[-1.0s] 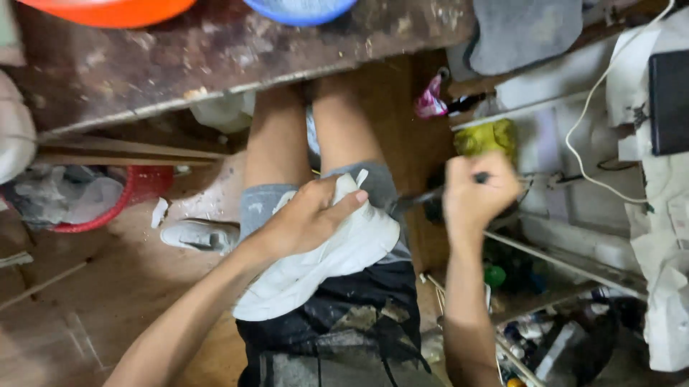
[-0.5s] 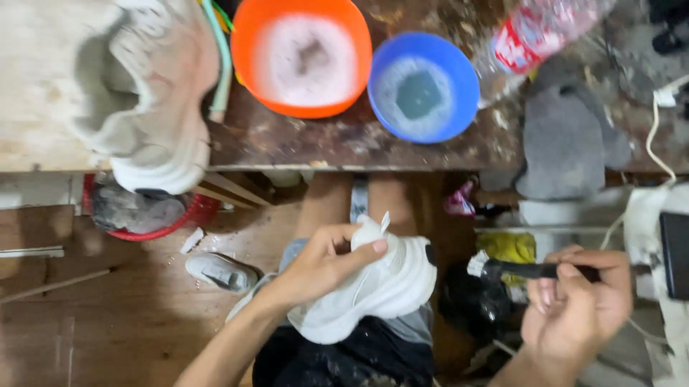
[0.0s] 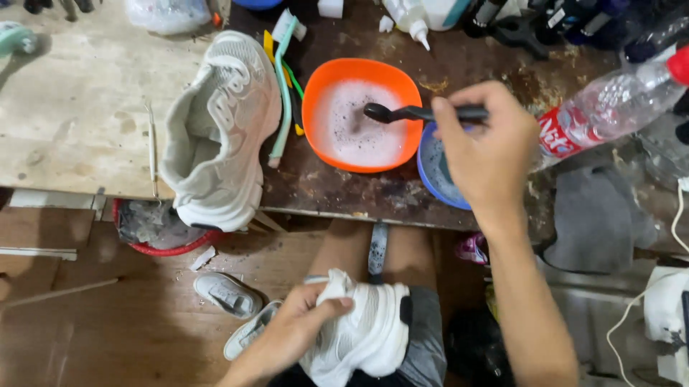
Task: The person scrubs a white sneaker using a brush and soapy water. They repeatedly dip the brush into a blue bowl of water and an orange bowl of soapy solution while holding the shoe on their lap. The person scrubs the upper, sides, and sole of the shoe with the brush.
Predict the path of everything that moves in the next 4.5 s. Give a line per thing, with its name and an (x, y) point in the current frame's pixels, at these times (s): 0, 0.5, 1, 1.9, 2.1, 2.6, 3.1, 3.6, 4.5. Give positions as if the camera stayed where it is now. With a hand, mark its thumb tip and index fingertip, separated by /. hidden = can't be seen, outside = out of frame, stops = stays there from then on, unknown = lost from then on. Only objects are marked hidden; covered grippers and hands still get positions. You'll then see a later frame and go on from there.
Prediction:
white sneaker: (355, 331) (364, 322) (366, 304) (384, 299) (399, 313) (430, 379) (432, 382) (422, 380) (434, 384)
black long-handled brush: (431, 113) (419, 97) (531, 179) (588, 209) (575, 249) outside outside outside outside
left hand: (350, 302)/(333, 317) (369, 309)/(360, 318) (373, 300)/(367, 299) (403, 289)/(373, 293) (419, 299)/(400, 301) (459, 359)/(447, 359) (474, 361)/(456, 363) (463, 363)/(440, 363) (467, 371)/(445, 369)
right hand: (440, 100)/(448, 106) (420, 88)/(426, 95) (547, 166)/(557, 182) (612, 207)/(616, 218) (611, 246)/(612, 265) (536, 359)/outside (547, 385)/outside (519, 374)/outside outside

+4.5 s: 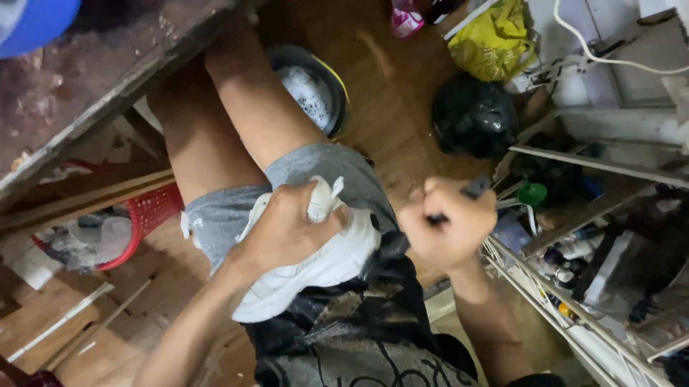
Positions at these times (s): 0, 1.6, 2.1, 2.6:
white sneaker: (307, 249) (204, 308) (213, 309) (200, 288)
black long-handled brush: (431, 220) (454, 244) (373, 312) (407, 248)
left hand: (349, 204)/(316, 222) (241, 307)/(237, 308) (250, 315)/(238, 325) (251, 301)/(241, 311)
right hand: (416, 195)/(433, 230) (436, 248)/(459, 273) (350, 253)/(384, 301) (390, 181)/(421, 237)

